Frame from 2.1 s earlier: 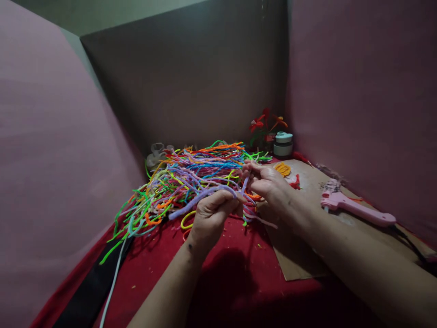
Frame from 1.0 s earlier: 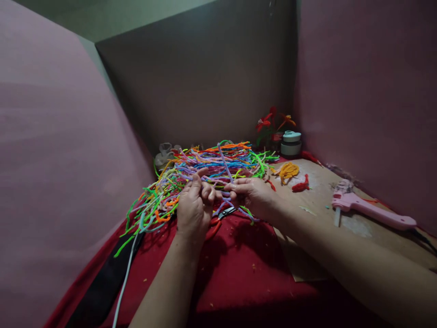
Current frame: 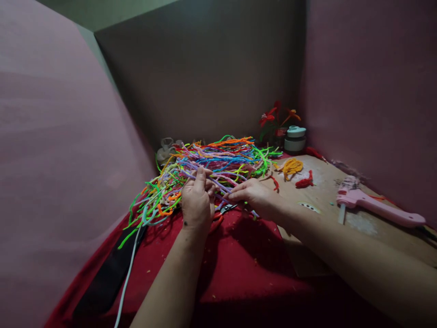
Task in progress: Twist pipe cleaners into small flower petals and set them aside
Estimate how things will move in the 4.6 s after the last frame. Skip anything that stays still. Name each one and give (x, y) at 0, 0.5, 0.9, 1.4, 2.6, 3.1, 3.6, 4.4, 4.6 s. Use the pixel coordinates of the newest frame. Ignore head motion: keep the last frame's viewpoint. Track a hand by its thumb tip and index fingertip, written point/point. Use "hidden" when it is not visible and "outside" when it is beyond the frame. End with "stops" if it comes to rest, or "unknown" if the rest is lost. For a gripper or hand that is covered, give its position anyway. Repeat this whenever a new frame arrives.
purple pipe cleaner: (223, 193) (224, 194) (223, 194) (229, 191) (223, 187) (225, 187) (227, 184) (224, 180) (224, 184)
left hand: (205, 166)/(209, 174) (203, 165)/(207, 174) (193, 163)/(201, 172) (227, 178)/(228, 173) (223, 174)/(224, 178) (224, 174)/(222, 182) (230, 177)/(227, 183) (228, 186)/(233, 184) (226, 189)/(226, 191)
right hand: (228, 201)/(233, 205) (224, 202)/(231, 209) (222, 201)/(229, 209) (229, 192)/(227, 196) (226, 188)/(226, 199) (224, 190)/(228, 196) (226, 189)/(227, 194) (231, 189)/(233, 192) (231, 192)/(233, 196)

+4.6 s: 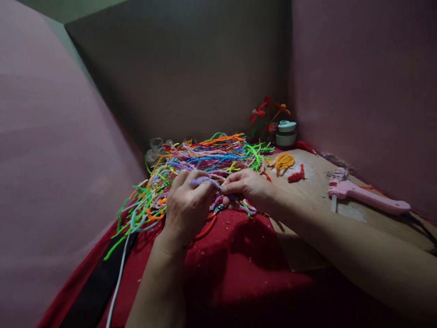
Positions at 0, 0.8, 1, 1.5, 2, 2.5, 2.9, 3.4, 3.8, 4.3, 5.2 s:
purple pipe cleaner: (214, 183) (211, 191) (214, 194) (212, 182) (213, 183) (215, 183) (215, 191) (214, 192) (218, 190) stops
left hand: (216, 189)/(217, 190) (208, 186)/(206, 186) (211, 192)/(211, 187) (213, 184)/(209, 195) (209, 183)/(209, 185) (214, 190)/(210, 198) (213, 187)/(210, 194) (213, 183)/(211, 191) (215, 183)/(214, 186) (215, 183)/(218, 188) (218, 182)/(219, 190)
right hand: (221, 192)/(224, 196) (221, 190)/(218, 195) (218, 188)/(217, 194) (217, 192)/(216, 198) (215, 185)/(221, 194) (220, 183)/(214, 180) (215, 191)/(218, 199) (212, 192)/(214, 196) (212, 196)/(217, 202) (210, 194)/(222, 203) (216, 200)/(222, 206)

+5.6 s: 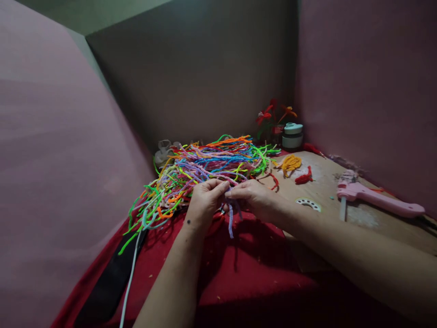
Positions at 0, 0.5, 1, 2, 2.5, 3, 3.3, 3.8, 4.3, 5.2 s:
purple pipe cleaner: (229, 196) (234, 182) (238, 183) (239, 181) (238, 180) (236, 181) (237, 181) (237, 181) (236, 184) (238, 186)
left hand: (232, 183)/(230, 190) (238, 189)/(232, 199) (242, 192)/(237, 196) (236, 195)/(240, 185) (228, 187)/(236, 178) (230, 190)/(233, 191) (233, 191)/(235, 192) (233, 195)/(235, 197) (231, 198)/(235, 198) (231, 198)/(238, 187)
right hand: (225, 199)/(228, 203) (232, 184)/(233, 187) (235, 179)/(235, 179) (238, 172)/(239, 172) (236, 176)/(238, 179) (231, 182)/(238, 186) (231, 182)/(240, 189) (235, 188)/(241, 192) (235, 192)/(240, 195) (231, 193)/(239, 197)

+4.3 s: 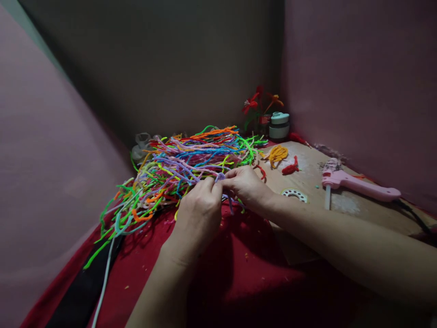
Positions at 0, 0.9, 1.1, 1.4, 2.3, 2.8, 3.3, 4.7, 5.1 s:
purple pipe cleaner: (220, 179) (222, 181) (219, 178) (218, 182) (215, 179) (217, 182) (213, 184) (218, 177) (220, 178)
left hand: (215, 194)/(220, 194) (215, 194)/(222, 182) (215, 187)/(209, 172) (216, 184)/(208, 191) (218, 192)/(218, 183) (209, 199)/(215, 199) (214, 196)/(217, 195) (219, 182)/(217, 186) (219, 187)/(220, 189)
right hand: (219, 187)/(224, 190) (215, 189)/(223, 193) (213, 187)/(217, 189) (213, 181)/(212, 183) (213, 178)/(213, 178) (215, 176)/(218, 176) (211, 178)/(215, 180) (219, 186)/(217, 184) (220, 187)/(219, 182)

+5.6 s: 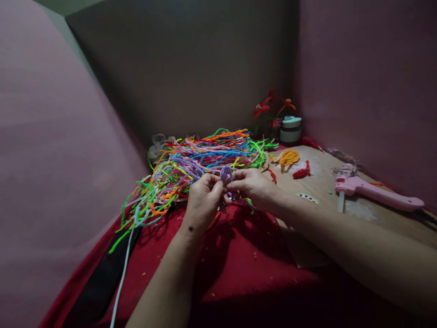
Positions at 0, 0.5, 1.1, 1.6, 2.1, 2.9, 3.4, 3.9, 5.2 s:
purple pipe cleaner: (226, 177) (221, 178) (221, 176) (225, 175) (232, 176) (227, 175) (222, 184) stops
left hand: (225, 184)/(224, 186) (221, 185)/(220, 188) (220, 185)/(220, 185) (226, 182)/(226, 179) (229, 189)/(224, 192) (231, 188)/(228, 195) (223, 184)/(224, 177) (222, 183)/(221, 183) (219, 185)/(219, 190)
right hand: (227, 190)/(228, 189) (227, 173)/(231, 174) (226, 175)/(231, 180) (226, 177)/(228, 179) (233, 162)/(237, 171) (223, 180)/(221, 184) (216, 192)/(227, 199) (220, 195)/(229, 204) (220, 194)/(228, 204)

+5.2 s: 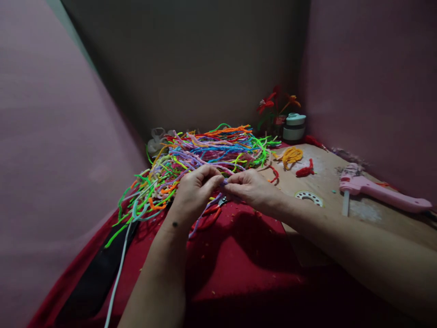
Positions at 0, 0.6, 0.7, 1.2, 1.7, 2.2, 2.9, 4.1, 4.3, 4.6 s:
purple pipe cleaner: (225, 183) (222, 185) (222, 184) (227, 171) (232, 168) (236, 164) (247, 160) (223, 177) (222, 181) (222, 186)
left hand: (222, 180)/(221, 185) (224, 175)/(218, 186) (223, 175)/(215, 187) (230, 180)/(223, 181) (220, 174)/(220, 180) (240, 176)/(240, 180) (256, 196)/(249, 204) (221, 171)/(223, 171) (220, 175)/(220, 173) (220, 178)/(217, 181)
right hand: (222, 189)/(230, 200) (221, 190)/(231, 199) (221, 191)/(232, 200) (226, 179)/(232, 187) (229, 172)/(232, 179) (231, 169)/(232, 171) (241, 159)/(243, 166) (224, 184)/(228, 192) (224, 189)/(230, 196) (225, 193)/(229, 199)

